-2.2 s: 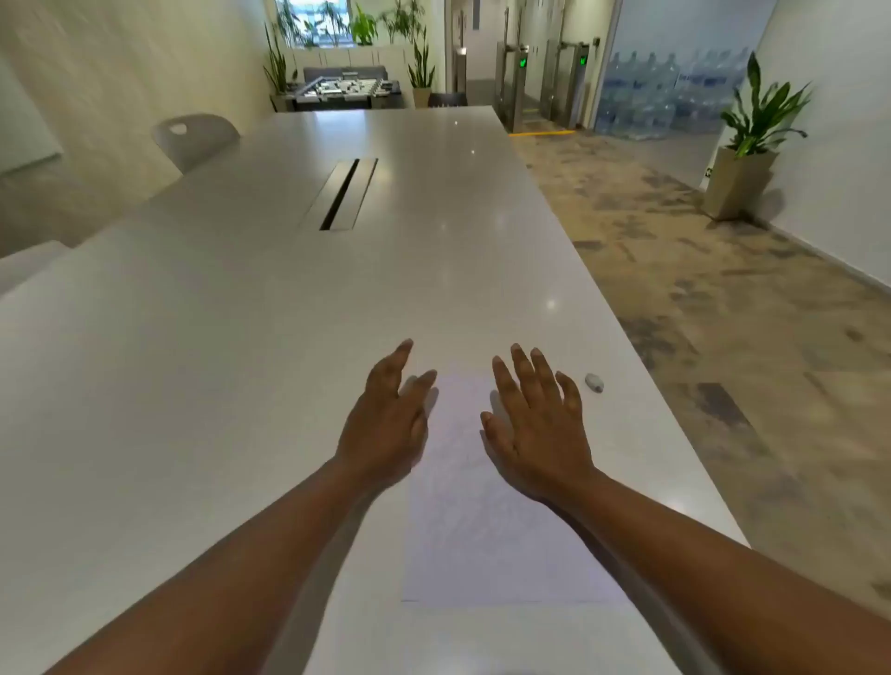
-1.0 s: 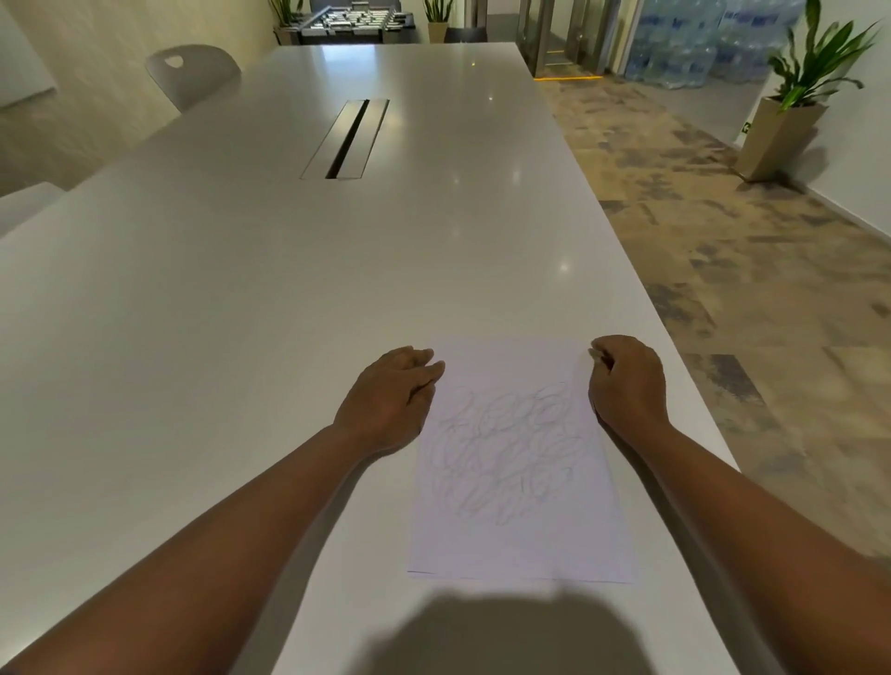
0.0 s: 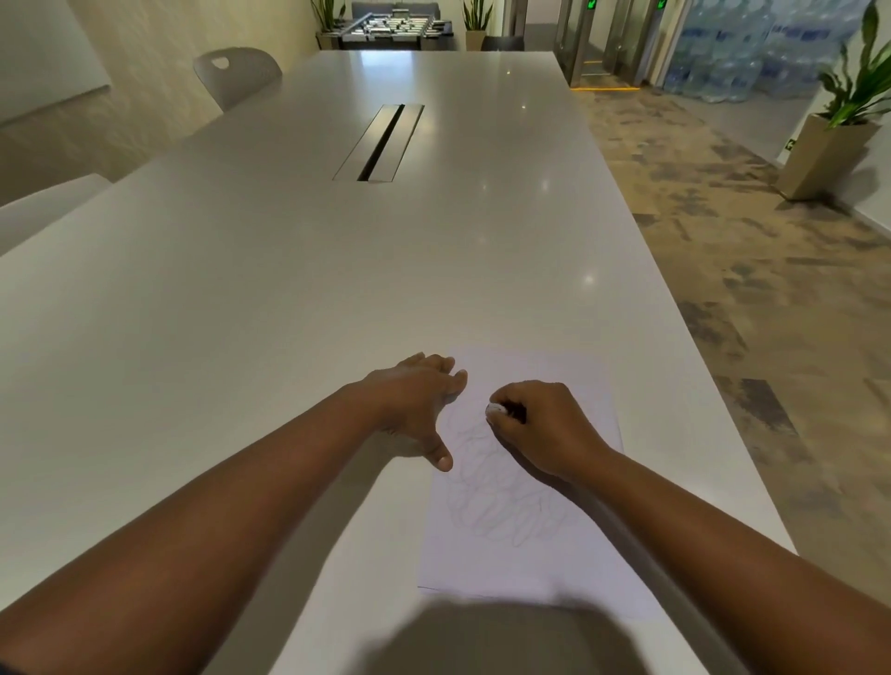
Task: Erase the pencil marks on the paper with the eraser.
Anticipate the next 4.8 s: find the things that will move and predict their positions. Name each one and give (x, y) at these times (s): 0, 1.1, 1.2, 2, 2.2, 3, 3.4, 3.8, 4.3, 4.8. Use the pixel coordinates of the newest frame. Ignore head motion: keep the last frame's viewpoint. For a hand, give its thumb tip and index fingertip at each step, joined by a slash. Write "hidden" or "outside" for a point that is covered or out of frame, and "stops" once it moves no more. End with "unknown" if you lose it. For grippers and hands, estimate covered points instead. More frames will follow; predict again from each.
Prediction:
small white eraser: (496, 409) (483, 407) (497, 384) (490, 390) (481, 386) (458, 397) (446, 428) (467, 414) (477, 413) (481, 409)
right hand: (496, 406)/(505, 427) (483, 402)/(485, 417) (499, 380)/(498, 396) (494, 386)/(494, 402) (484, 385)/(485, 402) (464, 393)/(477, 420) (454, 419)/(479, 441) (472, 409)/(494, 435) (485, 408)/(504, 432) (487, 404)/(501, 427)

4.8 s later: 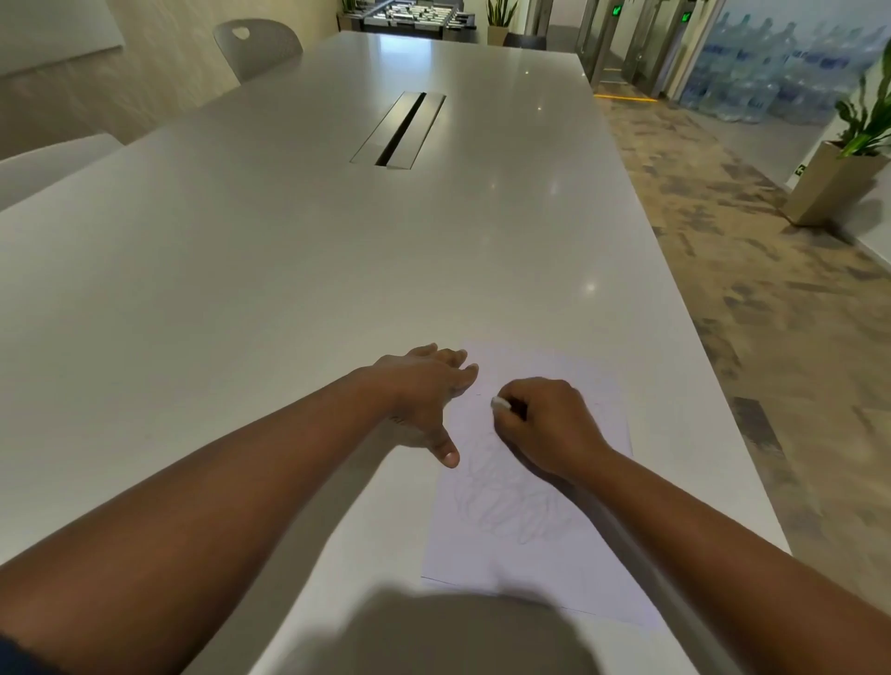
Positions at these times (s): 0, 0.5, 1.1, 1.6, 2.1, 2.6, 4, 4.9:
small white eraser: (500, 404) (499, 387) (497, 413) (503, 419) (494, 433) (493, 430) (467, 450) (454, 469)
left hand: (452, 464)/(472, 361) (453, 464)/(473, 360) (452, 464)/(471, 360) (453, 462)/(471, 358) (441, 497)/(462, 404) (441, 496)/(458, 364) (443, 501)/(458, 366) (442, 505)/(457, 366)
right hand: (499, 400)/(512, 424) (499, 383)/(508, 409) (496, 409)/(506, 432) (503, 414)/(519, 440) (496, 437)/(489, 438) (493, 435)/(491, 431) (472, 457)/(464, 457) (451, 461)/(457, 484)

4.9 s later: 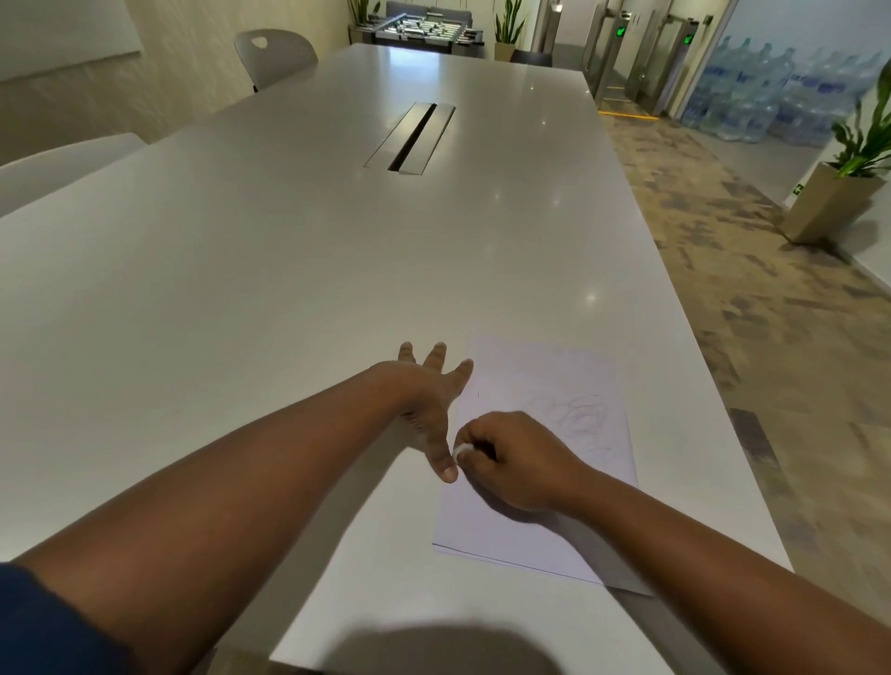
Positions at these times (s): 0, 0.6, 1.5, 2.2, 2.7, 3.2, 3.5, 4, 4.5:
small white eraser: (464, 450) (479, 430) (489, 406) (479, 419) (494, 434) (503, 436) (490, 444) (480, 455) (472, 463)
left hand: (451, 483)/(467, 356) (451, 482)/(467, 357) (451, 480)/(467, 356) (451, 481)/(467, 355) (450, 466)/(468, 367) (449, 487)/(453, 406) (448, 489)/(441, 417) (448, 486)/(450, 398) (449, 485)/(450, 398)
right hand: (461, 441)/(466, 464) (478, 422)/(478, 442) (490, 400)/(493, 427) (474, 412)/(479, 434) (502, 426)/(493, 429) (503, 435)/(508, 451) (488, 438)/(501, 461) (478, 447)/(496, 471) (468, 453)/(493, 478)

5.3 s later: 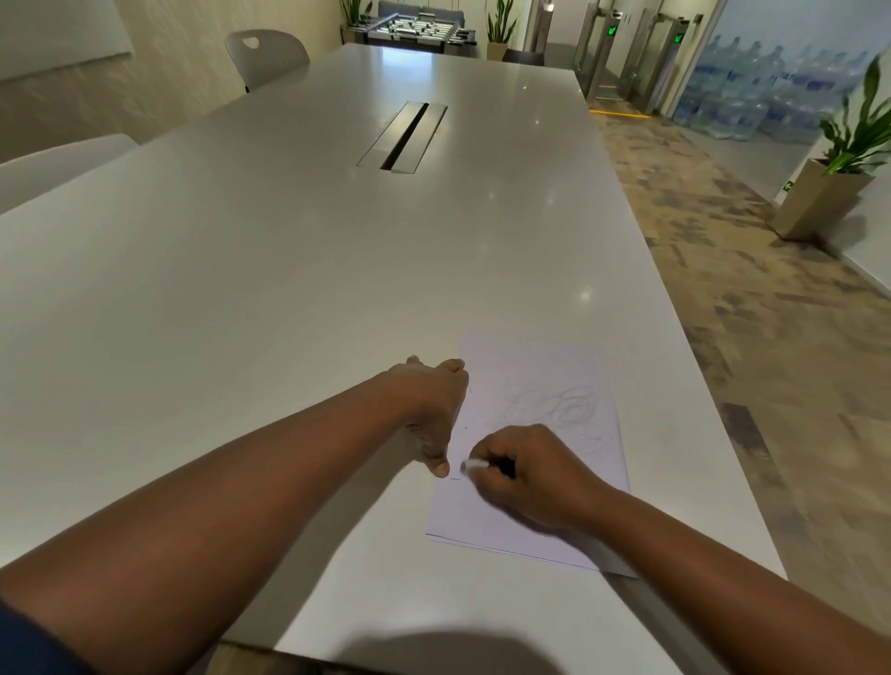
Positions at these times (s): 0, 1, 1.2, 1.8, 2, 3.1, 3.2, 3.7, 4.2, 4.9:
small white eraser: (475, 465) (481, 484) (481, 476) (494, 476) (486, 497) (494, 466) (511, 428) (492, 441) (501, 425) (493, 433)
left hand: (443, 478)/(443, 390) (442, 479)/(439, 396) (441, 480)/(440, 401) (443, 477)/(442, 399) (444, 479)/(442, 400) (445, 478)/(437, 407) (446, 480)/(437, 406) (443, 477)/(440, 399) (466, 447)/(448, 398) (456, 457)/(459, 389)
right hand: (469, 458)/(496, 480) (478, 476)/(501, 494) (477, 468)/(501, 489) (496, 477)/(505, 490) (491, 496)/(501, 511) (493, 472)/(505, 486) (511, 427)/(529, 449) (492, 442)/(502, 458) (503, 426)/(507, 428) (490, 431)/(494, 442)

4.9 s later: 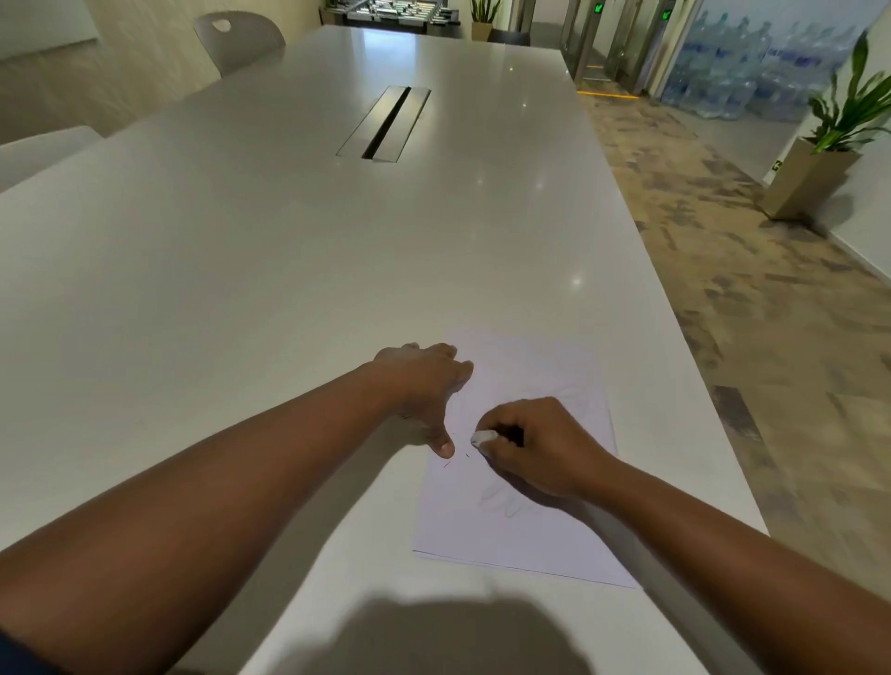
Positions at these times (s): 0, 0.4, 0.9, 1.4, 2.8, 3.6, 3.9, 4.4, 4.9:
small white eraser: (483, 437) (498, 407) (497, 404) (476, 427) (502, 406) (498, 405) (522, 401) (505, 405) (505, 393)
left hand: (446, 463)/(447, 390) (446, 464)/(463, 371) (443, 470)/(465, 365) (442, 471)/(460, 377) (444, 471)/(450, 392) (445, 471)/(452, 392) (458, 454)/(473, 376) (449, 451)/(470, 384) (454, 450)/(473, 384)
right hand: (480, 435)/(484, 445) (500, 406)/(489, 406) (501, 405)/(500, 407) (475, 424)/(486, 431) (503, 405)/(512, 416) (500, 407)/(507, 413) (525, 405)/(525, 408) (504, 400)/(503, 413) (505, 388)/(503, 401)

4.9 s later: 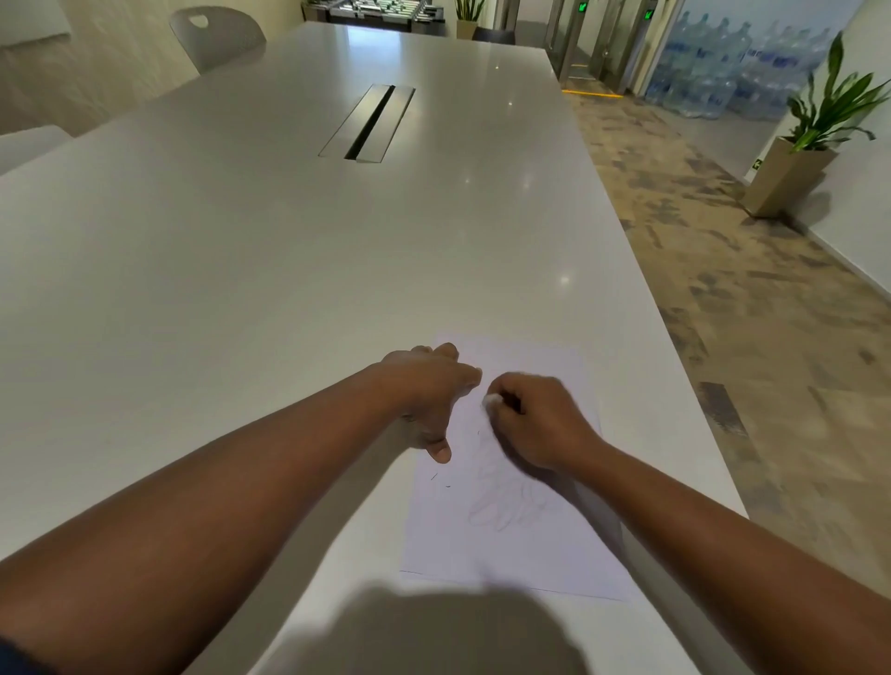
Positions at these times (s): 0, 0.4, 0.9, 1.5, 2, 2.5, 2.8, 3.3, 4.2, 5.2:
small white eraser: (493, 401) (482, 413) (484, 433) (493, 433) (507, 428) (511, 385) (509, 387) (522, 377) (492, 393) (506, 436)
left hand: (441, 461)/(460, 391) (442, 462)/(461, 393) (440, 461)/(463, 393) (441, 462)/(466, 390) (440, 460)/(467, 389) (444, 462)/(470, 385) (445, 461)/(470, 385) (445, 460)/(471, 383) (446, 462)/(469, 387) (446, 479)/(483, 384)
right hand: (492, 396)/(490, 410) (482, 407)/(483, 424) (482, 428)/(486, 445) (492, 431)/(498, 448) (504, 419)/(527, 443) (509, 380)/(520, 406) (506, 382)/(523, 407) (519, 374)/(534, 399) (493, 386)/(508, 409) (503, 434)/(500, 442)

